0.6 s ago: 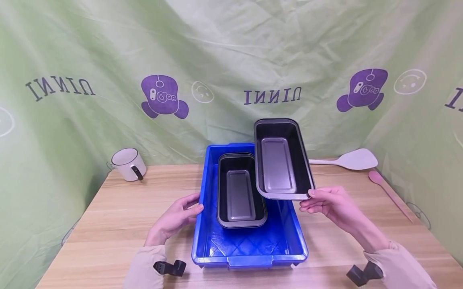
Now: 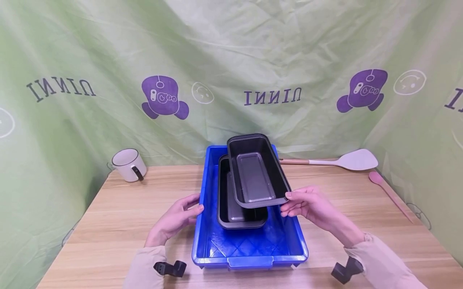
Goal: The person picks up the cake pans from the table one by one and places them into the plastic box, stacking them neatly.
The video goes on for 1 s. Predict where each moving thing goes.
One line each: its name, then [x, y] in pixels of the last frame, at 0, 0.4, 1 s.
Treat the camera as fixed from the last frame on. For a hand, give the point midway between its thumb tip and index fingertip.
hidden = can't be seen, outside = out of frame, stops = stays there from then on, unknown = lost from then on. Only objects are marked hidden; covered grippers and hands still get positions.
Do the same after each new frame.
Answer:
dark rectangular loaf pan: [257, 170] [247, 181] [241, 186]
right hand: [285, 202] [273, 207] [261, 216]

